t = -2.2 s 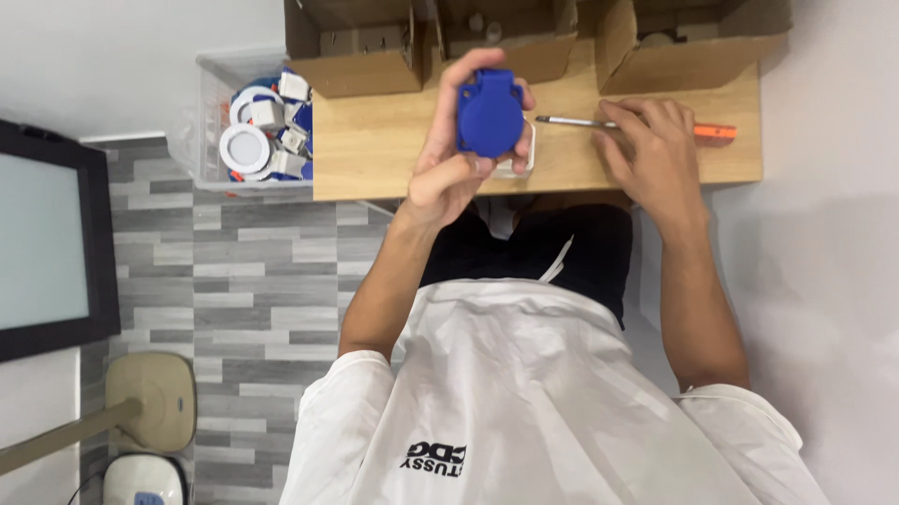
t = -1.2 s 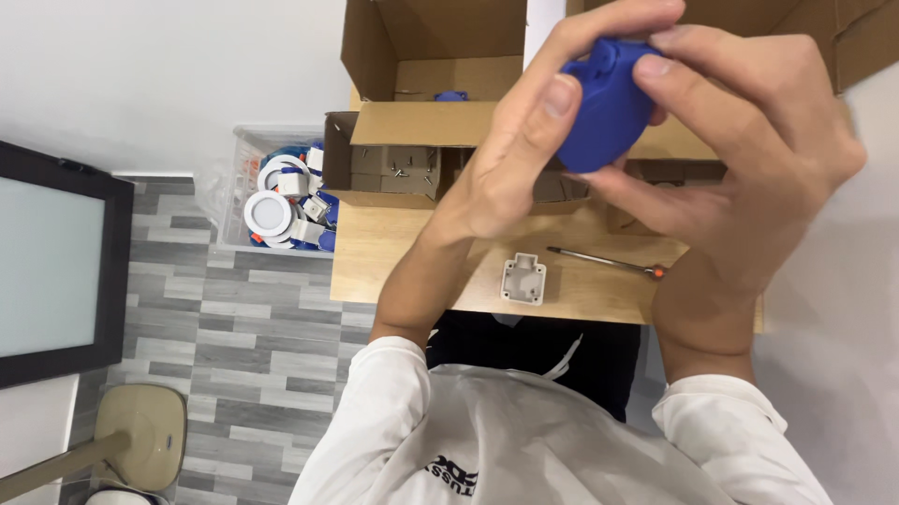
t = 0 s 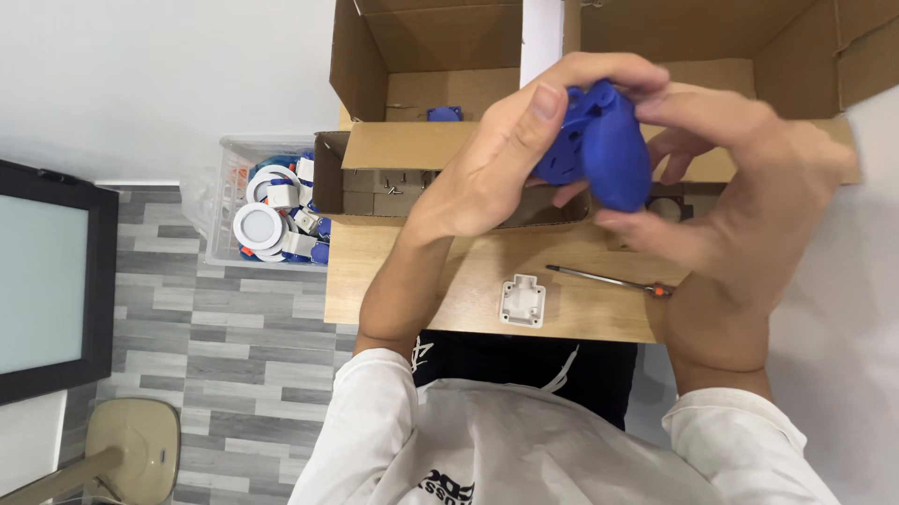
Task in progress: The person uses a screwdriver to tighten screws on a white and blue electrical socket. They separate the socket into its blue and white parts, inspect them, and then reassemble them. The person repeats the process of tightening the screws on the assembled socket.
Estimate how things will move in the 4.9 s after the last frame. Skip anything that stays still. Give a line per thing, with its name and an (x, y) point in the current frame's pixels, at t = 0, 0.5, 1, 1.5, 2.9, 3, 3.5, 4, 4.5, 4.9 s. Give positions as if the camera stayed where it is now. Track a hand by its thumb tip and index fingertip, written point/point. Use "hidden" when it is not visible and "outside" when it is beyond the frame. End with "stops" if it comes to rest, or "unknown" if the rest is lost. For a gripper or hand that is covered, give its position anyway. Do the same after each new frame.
blue socket face with hinged lid: (596, 143) (594, 138) (614, 152) (617, 146) (622, 164) (622, 158) (626, 157) (628, 149) (632, 141) (634, 130)
left hand: (558, 92)/(654, 79) (565, 142)/(645, 57) (644, 184)/(646, 85) (629, 221)/(615, 59) (630, 209)/(622, 112) (634, 214)/(614, 97) (616, 209)/(619, 119) (618, 199)/(615, 110) (615, 189)/(622, 118) (620, 183)/(631, 116)
right hand: (584, 197)/(651, 112) (559, 192)/(640, 112) (648, 151)/(673, 93) (677, 141)/(693, 117) (663, 184)/(704, 133) (664, 184)/(705, 137) (680, 217)/(716, 130) (686, 179)/(720, 114) (713, 188)/(730, 117) (704, 139)/(702, 75)

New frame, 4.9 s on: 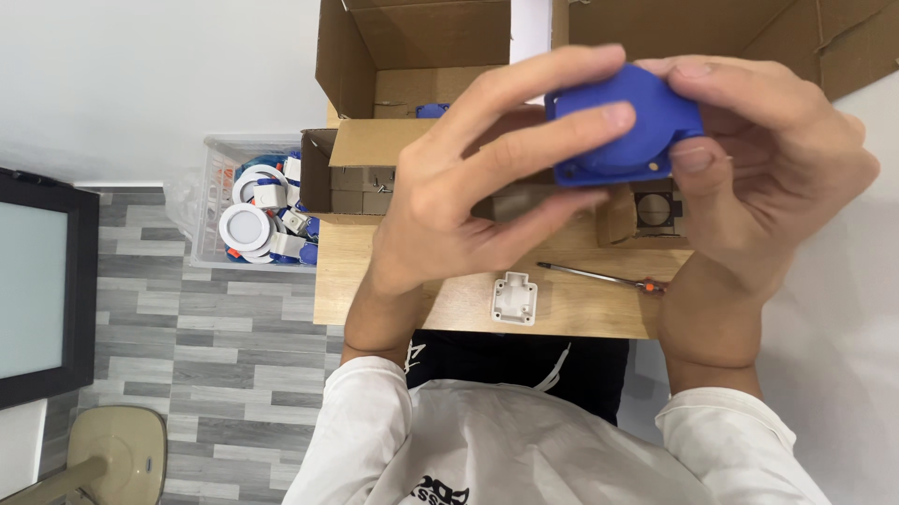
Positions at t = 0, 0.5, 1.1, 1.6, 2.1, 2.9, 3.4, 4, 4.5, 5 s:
blue socket face with hinged lid: (622, 128) (583, 117) (425, 42) (416, 93) hidden hidden (475, 116) stops
empty white socket housing: (514, 299) (514, 299) (514, 299) (485, 304) (523, 173) (570, 147) (566, 146) (571, 137) (559, 112) (548, 120)
left hand: (609, 182)/(619, 113) (591, 142)/(589, 53) (445, 55)/(439, 22) (416, 101)/(417, 89) (526, 113)/(536, 53) (567, 223)/(574, 93) (567, 239)/(539, 105) (574, 229)/(533, 91) (571, 217)/(524, 25) (560, 187)/(540, 37)
right hand: (692, 137)/(689, 72) (627, 137)/(654, 98) (505, 342)/(477, 294) (513, 313)/(494, 282) (555, 201)/(564, 136) (693, 193)/(664, 46) (671, 176)/(654, 75) (667, 182)/(672, 84) (603, 178)/(662, 96) (608, 169)/(667, 78)

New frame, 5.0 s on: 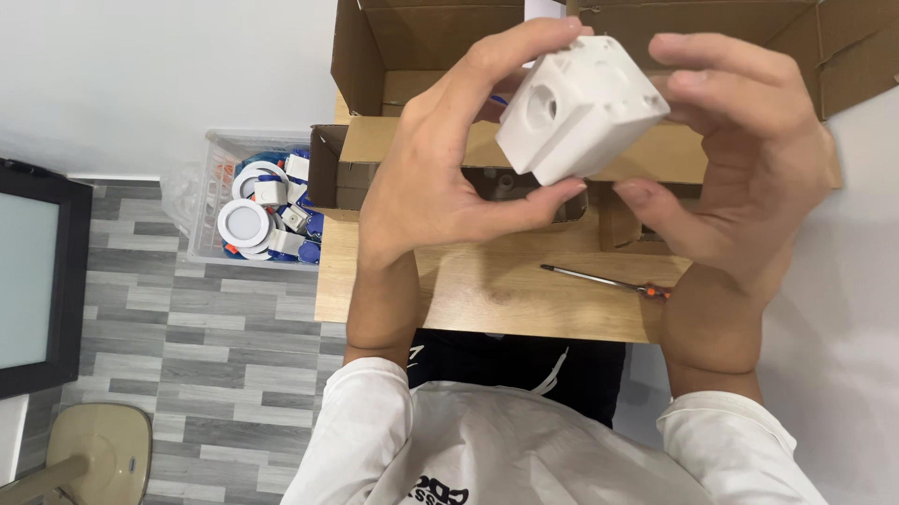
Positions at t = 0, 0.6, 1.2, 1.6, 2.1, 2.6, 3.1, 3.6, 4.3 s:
empty white socket housing: (580, 111) (598, 137) (582, 126) (592, 124) (610, 132) (634, 163) (629, 134) (626, 122) (633, 122)
left hand: (576, 184)/(565, 35) (576, 182)/(592, 70) (572, 157)/(563, 63) (587, 175)/(586, 85) (582, 204)/(576, 45) (572, 149)/(614, 67) (600, 203)/(613, 66) (597, 189)/(585, 9) (576, 153)/(623, 95)
right hand: (623, 168)/(686, 80) (588, 158)/(671, 68) (581, 183)/(653, 86) (673, 192)/(647, 38) (590, 172)/(649, 82) (595, 206)/(680, 132) (641, 264)/(693, 105) (605, 171)/(677, 74) (656, 164)/(699, 33)

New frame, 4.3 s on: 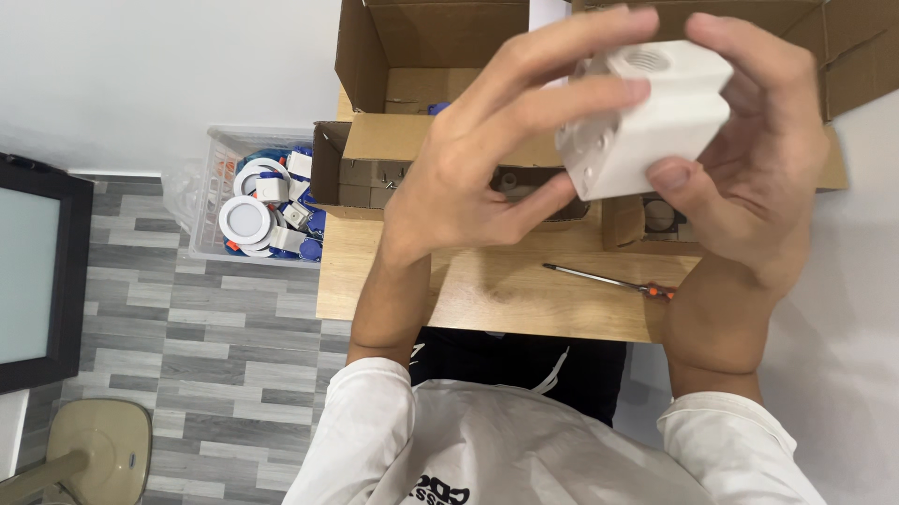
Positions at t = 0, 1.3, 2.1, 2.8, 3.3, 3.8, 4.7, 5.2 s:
empty white socket housing: (643, 119) (670, 144) (680, 129) (648, 68) (609, 93) stops
assembled white and blue socket: hidden hidden hidden hidden hidden hidden (294, 227) (238, 287)
left hand: (585, 150)/(634, 92) (617, 214)/(625, 67) (633, 207)/(648, 99) (570, 131)/(594, 114) (394, 152)/(382, 133) (273, 213)/(259, 207) (311, 228)/(287, 217) (269, 298)/(211, 268)
right hand: (665, 162)/(710, 30) (675, 212)/(748, 130) (720, 246)/(787, 48) (647, 93)/(633, 32) (651, 101)/(661, 54) (564, 329)/(547, 304) (509, 310)/(506, 306) (505, 320)/(502, 313)

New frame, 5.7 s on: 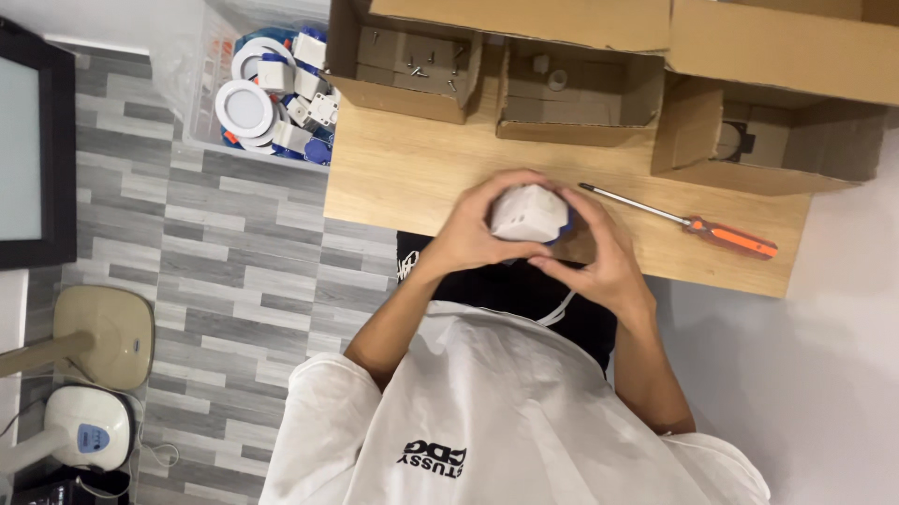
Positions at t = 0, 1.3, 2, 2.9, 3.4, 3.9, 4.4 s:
assembled white and blue socket: (531, 215) (549, 219) (550, 219) (555, 219) (556, 217) (550, 218) (548, 215)
small white threaded cap: hidden (539, 213) (540, 214) hidden hidden hidden (540, 106)
left hand: (545, 256)/(536, 172) (560, 227)/(545, 208) (553, 227)/(562, 205) (557, 220)/(567, 205) (552, 220)/(568, 216) (545, 186)/(542, 183) (561, 125)/(552, 100)
right hand: (535, 258)/(566, 193) (552, 239)/(568, 200) stops

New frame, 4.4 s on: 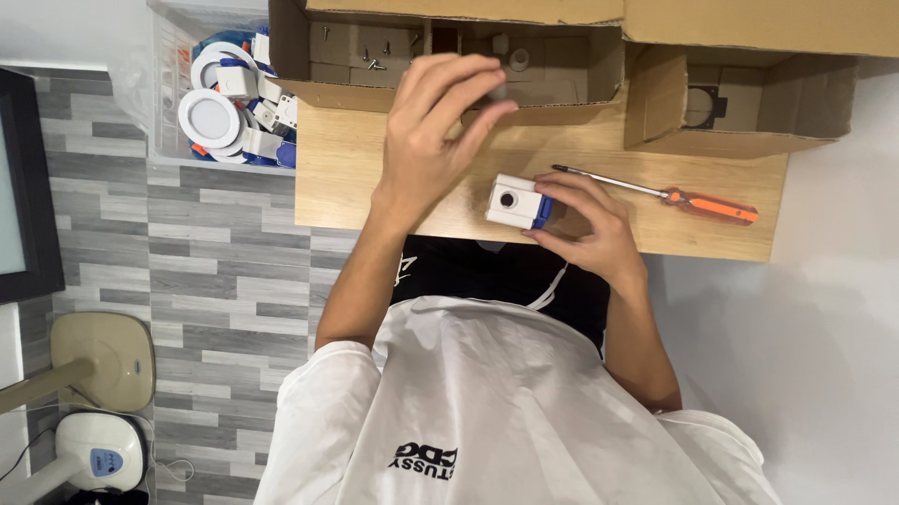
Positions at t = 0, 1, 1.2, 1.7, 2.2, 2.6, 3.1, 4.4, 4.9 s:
small white threaded cap: (497, 91) (551, 82) stops
orange-handled screwdriver: (655, 192) (672, 205) (662, 223) (641, 234) (638, 239) stops
left hand: (517, 110)/(504, 85) (541, 217)/(542, 183) stops
right hand: (526, 229)/(537, 187) (702, 225)/(726, 218) (727, 244)/(730, 234) (709, 246)/(704, 237) (693, 245)/(681, 241) (675, 264)/(690, 246) (689, 244)/(692, 234) (687, 248)/(695, 238) (695, 239)/(689, 238)

